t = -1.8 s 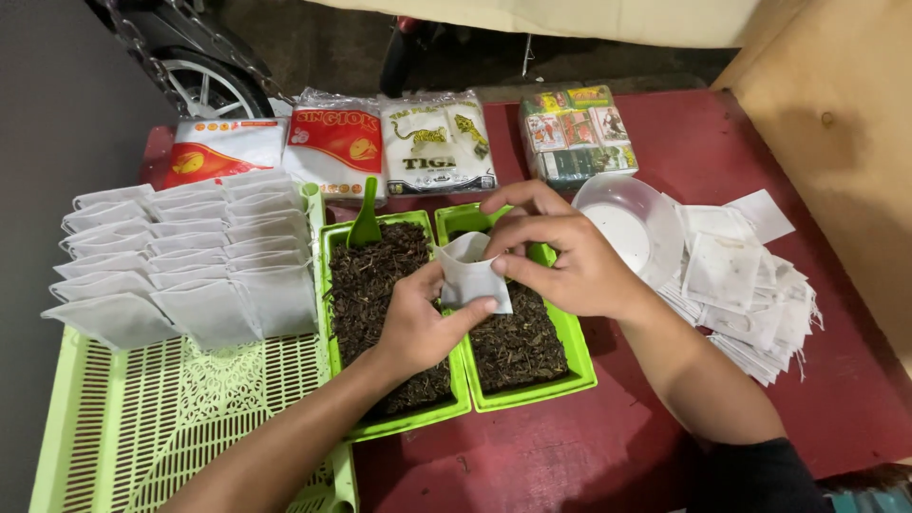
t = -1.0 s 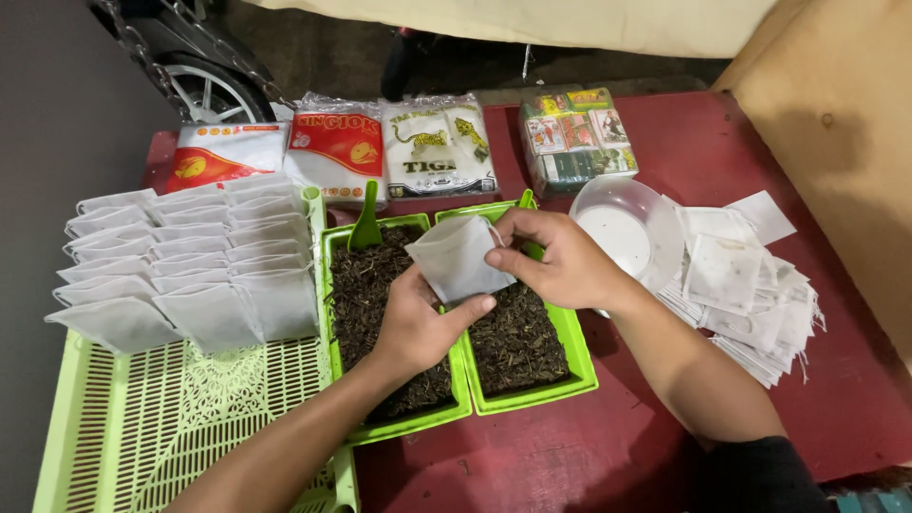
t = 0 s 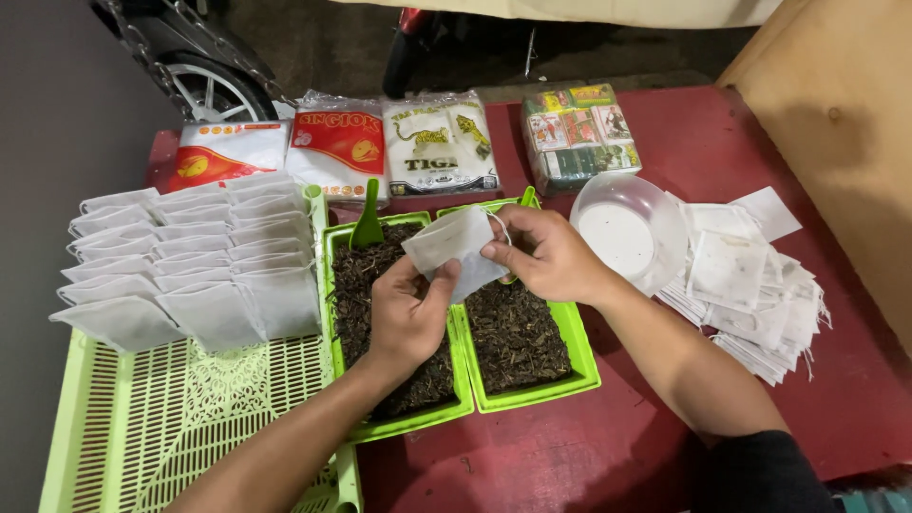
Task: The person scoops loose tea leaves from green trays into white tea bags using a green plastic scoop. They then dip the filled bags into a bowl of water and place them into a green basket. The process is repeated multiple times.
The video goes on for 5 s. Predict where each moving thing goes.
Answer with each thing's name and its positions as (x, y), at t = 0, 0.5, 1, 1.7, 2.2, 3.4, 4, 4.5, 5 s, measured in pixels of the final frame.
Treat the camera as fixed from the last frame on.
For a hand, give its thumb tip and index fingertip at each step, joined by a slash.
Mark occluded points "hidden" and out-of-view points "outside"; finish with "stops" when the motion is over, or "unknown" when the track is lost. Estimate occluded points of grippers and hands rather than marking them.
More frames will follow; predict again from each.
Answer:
white tea bag: (456, 252) (458, 243) (446, 245) (501, 249) (616, 236) (622, 224) (625, 220) (571, 210) (499, 247)
left hand: (450, 254)/(457, 251) (481, 280)/(462, 254) (470, 272)/(459, 259) (504, 271)/(502, 261) (620, 260)/(605, 267) (621, 241)/(612, 219) (628, 233)/(615, 219) (584, 244)/(560, 210) (517, 277)/(494, 254)
right hand: (485, 250)/(488, 250) (494, 241)/(483, 244) (483, 245)/(475, 242) (501, 264)/(509, 273) (629, 251)/(636, 258) (655, 322)/(633, 310) (661, 316)/(636, 310) (607, 303)/(613, 271) (519, 297)/(521, 289)

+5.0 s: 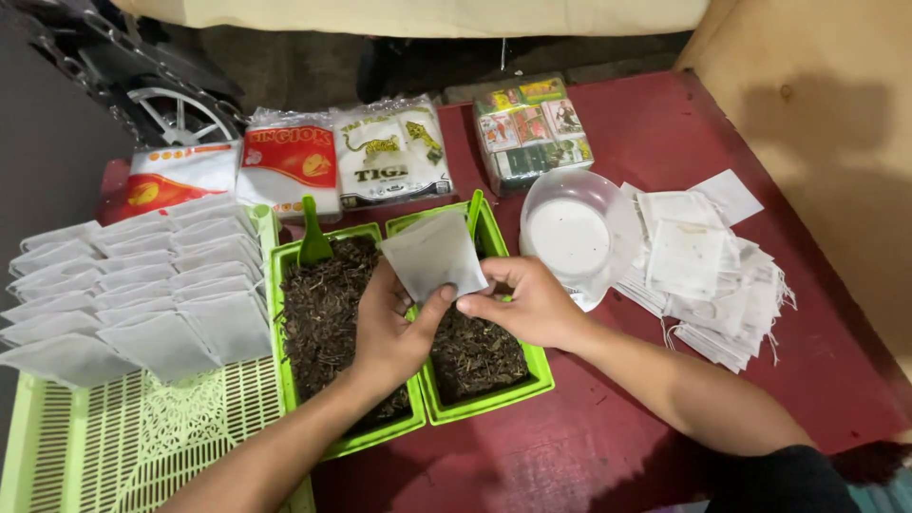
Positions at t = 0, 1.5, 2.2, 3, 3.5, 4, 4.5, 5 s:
white tea bag: (435, 256) (527, 229) (593, 192) (574, 192) (574, 193) (569, 194) (561, 197) (561, 199)
left hand: (449, 286)/(427, 264) (532, 258)/(520, 239) (585, 220)/(565, 207) (556, 227)/(534, 158) (554, 233)/(549, 200) (543, 223)/(547, 193) (534, 212)/(537, 186) (530, 213)/(530, 187)
right hand: (459, 306)/(462, 297) (553, 223)/(555, 218) (613, 188)/(615, 181) (620, 190)/(623, 148) (601, 211)/(600, 201) (595, 182)/(595, 168) (570, 170)/(569, 157) (567, 169)/(572, 157)

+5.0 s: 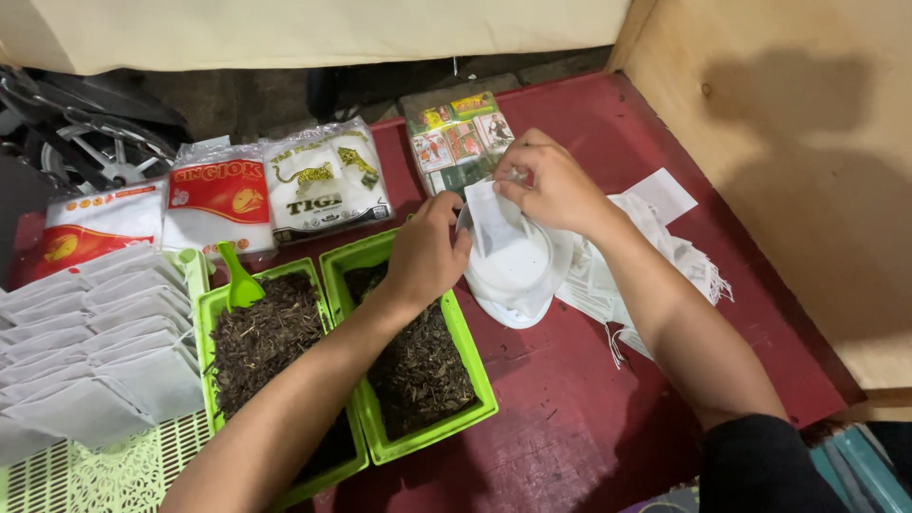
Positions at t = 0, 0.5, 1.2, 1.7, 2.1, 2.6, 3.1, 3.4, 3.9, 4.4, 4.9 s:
white tea bag: (494, 217) (482, 206) (343, 313) (292, 337) (317, 326) (299, 325) (286, 315) (287, 317) (277, 310) (254, 305) (272, 305)
left hand: (464, 234)/(461, 208) (451, 245)/(445, 187) (377, 339)/(379, 338) (326, 379)/(291, 332) (315, 367)/(316, 351) (274, 354)/(291, 352) (259, 341)/(280, 343) (259, 343)/(280, 348) (253, 340)/(273, 335) (230, 333)/(257, 323) (241, 338)/(261, 334)
right hand: (496, 188)/(500, 175) (492, 197)/(494, 187) (347, 336)/(330, 279) (301, 351)/(301, 339) (310, 346)/(303, 337) (306, 348)/(310, 328) (330, 345)/(337, 335) (337, 356)/(343, 337) (326, 307)/(329, 295) (325, 281)/(314, 249) (291, 320)/(280, 285)

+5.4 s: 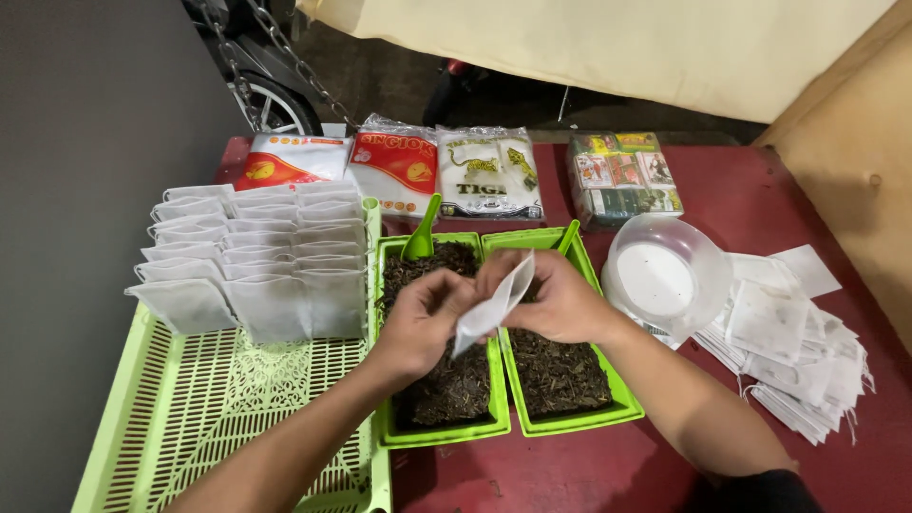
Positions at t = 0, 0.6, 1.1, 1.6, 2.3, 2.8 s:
white tea bag: (493, 305) (475, 271) (468, 278) (465, 288) (465, 279) (477, 273)
left hand: (472, 292)/(475, 305) (483, 310)/(480, 304) (492, 317)/(485, 296) (492, 331)/(492, 310) (487, 314)/(484, 307) (484, 299)/(481, 306)
right hand: (482, 320)/(483, 297) (488, 304)/(488, 285) (486, 299)/(493, 294) (483, 292)/(504, 297) (484, 288)/(492, 291) (481, 285)/(479, 287)

